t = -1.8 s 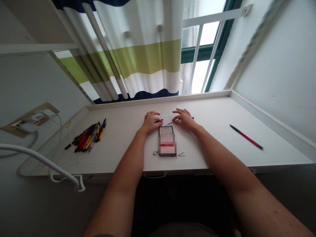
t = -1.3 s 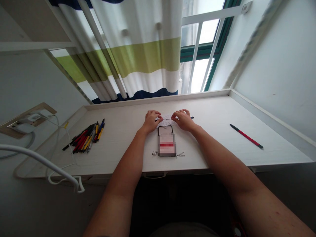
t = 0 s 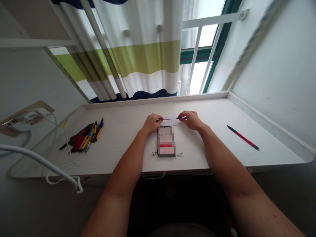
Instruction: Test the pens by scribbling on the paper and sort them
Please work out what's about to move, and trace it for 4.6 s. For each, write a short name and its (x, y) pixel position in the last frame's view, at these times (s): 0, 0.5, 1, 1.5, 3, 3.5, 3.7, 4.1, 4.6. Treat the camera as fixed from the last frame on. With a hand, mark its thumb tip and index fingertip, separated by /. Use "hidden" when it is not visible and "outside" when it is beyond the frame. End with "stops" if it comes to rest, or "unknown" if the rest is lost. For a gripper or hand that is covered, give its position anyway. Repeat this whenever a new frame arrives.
blue ballpoint pen: (183, 118) (177, 119) (179, 117) (178, 117) (177, 118) (177, 116) (177, 116) (175, 117) (172, 117)
left hand: (162, 120)/(164, 120) (165, 120)/(167, 120) (157, 121)/(158, 120) (160, 119)/(162, 118) (161, 119)/(163, 118) (162, 116)/(162, 115) (162, 114)/(162, 113) (167, 117)/(166, 115) (167, 117)/(164, 112)
right hand: (179, 118)/(177, 119) (173, 120)/(171, 121) (176, 118)/(174, 118) (177, 118)/(175, 118) (175, 118)/(173, 118) (175, 116)/(173, 117) (174, 116)/(172, 116) (171, 119)/(171, 118) (171, 118)/(169, 119)

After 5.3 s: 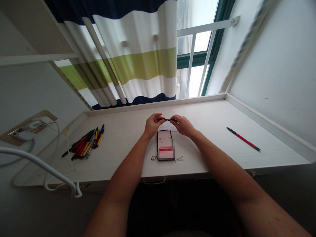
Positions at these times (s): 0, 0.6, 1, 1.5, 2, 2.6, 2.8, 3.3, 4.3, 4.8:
blue ballpoint pen: (171, 120) (170, 120) (171, 121) (170, 122) (170, 121) (181, 108) (188, 109) (186, 111) (189, 118) (185, 119)
black pen grip section: (163, 118) (162, 118) (161, 118) (162, 119) (162, 120) (171, 111) (178, 113) (176, 115) (186, 124) (176, 121)
left hand: (166, 121)/(162, 115) (166, 121)/(163, 115) (165, 121)/(162, 115) (166, 121)/(163, 115) (167, 122)/(165, 115) (158, 115)/(158, 114) (157, 117)/(158, 118) (159, 119)/(159, 119) (157, 125)/(159, 122) (157, 126)/(159, 124)
right hand: (170, 121)/(170, 123) (170, 121)/(171, 124) (169, 122)/(171, 123) (170, 121)/(172, 124) (171, 122)/(171, 127) (186, 104)/(183, 107) (196, 100)/(184, 107) (199, 101)/(179, 107) (193, 101)/(185, 112) (172, 114)/(177, 120)

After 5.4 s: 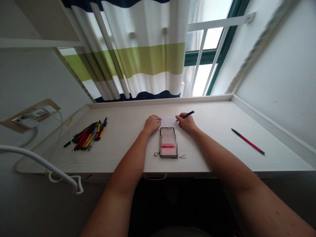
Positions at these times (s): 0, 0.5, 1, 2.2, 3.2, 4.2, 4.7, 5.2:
blue ballpoint pen: (185, 117) (189, 115) (178, 114) (243, 143) hidden (241, 145) stops
yellow ballpoint pen: (103, 132) (103, 132) (103, 132) (103, 132) (97, 132) (130, 125) (171, 114) (171, 117)
black pen grip section: (178, 120) (181, 117) (168, 117) hidden hidden hidden hidden hidden
black pen grip section: hidden hidden hidden hidden hidden (123, 121) (166, 110) (163, 110)
left hand: (160, 122)/(162, 120) (160, 121)/(162, 120) (168, 118)/(169, 117) (232, 133)/(230, 138) (98, 143)/(101, 141) (124, 120)/(127, 122) (164, 106)/(163, 106) (160, 105)/(163, 107)
right hand: (176, 116)/(178, 120) (177, 112)/(181, 117) (184, 104)/(176, 113) (247, 149)/(242, 149) (107, 140)/(104, 136) (135, 130)/(132, 131) (175, 113)/(174, 118) (172, 115)/(170, 122)

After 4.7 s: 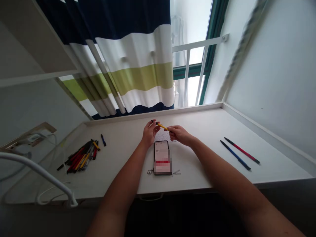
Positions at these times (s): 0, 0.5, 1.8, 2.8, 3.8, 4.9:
yellow ballpoint pen: (163, 128) (163, 131) (161, 132) (161, 131) (174, 129) (176, 132)
black pen grip section: (157, 124) (151, 129) (149, 132) (151, 131) (154, 133) (150, 134)
left hand: (156, 120)/(155, 120) (151, 120)/(154, 122) (151, 120)/(157, 124) (154, 121)/(160, 124) (157, 129)/(155, 130) (152, 133)/(155, 133)
right hand: (166, 127)/(166, 131) (163, 129)/(162, 136) (161, 129)/(160, 139) (160, 131)/(163, 134) (167, 130)/(166, 128) (172, 132)/(169, 131)

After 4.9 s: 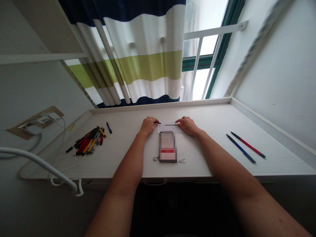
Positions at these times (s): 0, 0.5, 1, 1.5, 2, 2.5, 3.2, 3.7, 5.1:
left hand: (158, 124)/(160, 124) (156, 125)/(157, 124) (151, 119)/(153, 118) (160, 125)/(162, 124) (161, 126)/(162, 126) (164, 126)/(165, 127) (162, 125)/(163, 126) (167, 123)/(169, 124) (162, 123)/(164, 122)
right hand: (177, 124)/(175, 123) (177, 125)/(175, 124) (184, 116)/(182, 121) (175, 125)/(174, 125) (175, 124)/(174, 126) (172, 125)/(171, 126) (179, 124)/(178, 126) (173, 124)/(173, 126) (176, 122)/(175, 124)

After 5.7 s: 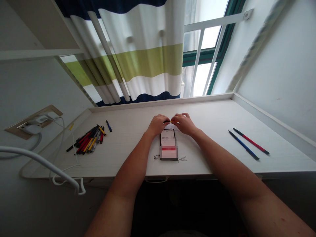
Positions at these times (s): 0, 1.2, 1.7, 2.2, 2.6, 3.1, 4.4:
yellow ballpoint pen: (175, 122) (174, 121) (175, 120) (175, 120) (173, 120) (178, 115) (186, 106)
black pen grip section: (166, 121) (165, 120) (165, 120) (165, 120) (165, 121) (169, 120) (179, 113)
left hand: (168, 123)/(170, 122) (168, 122)/(170, 118) (168, 122)/(170, 119) (168, 122)/(171, 119) (169, 123)/(172, 119) (173, 119)/(172, 116) (161, 121)/(161, 118)
right hand: (172, 121)/(171, 123) (174, 120)/(173, 121) (172, 121)/(174, 121) (173, 120)/(174, 122) (173, 121)/(174, 123) (182, 106)/(178, 112) (191, 88)/(188, 99)

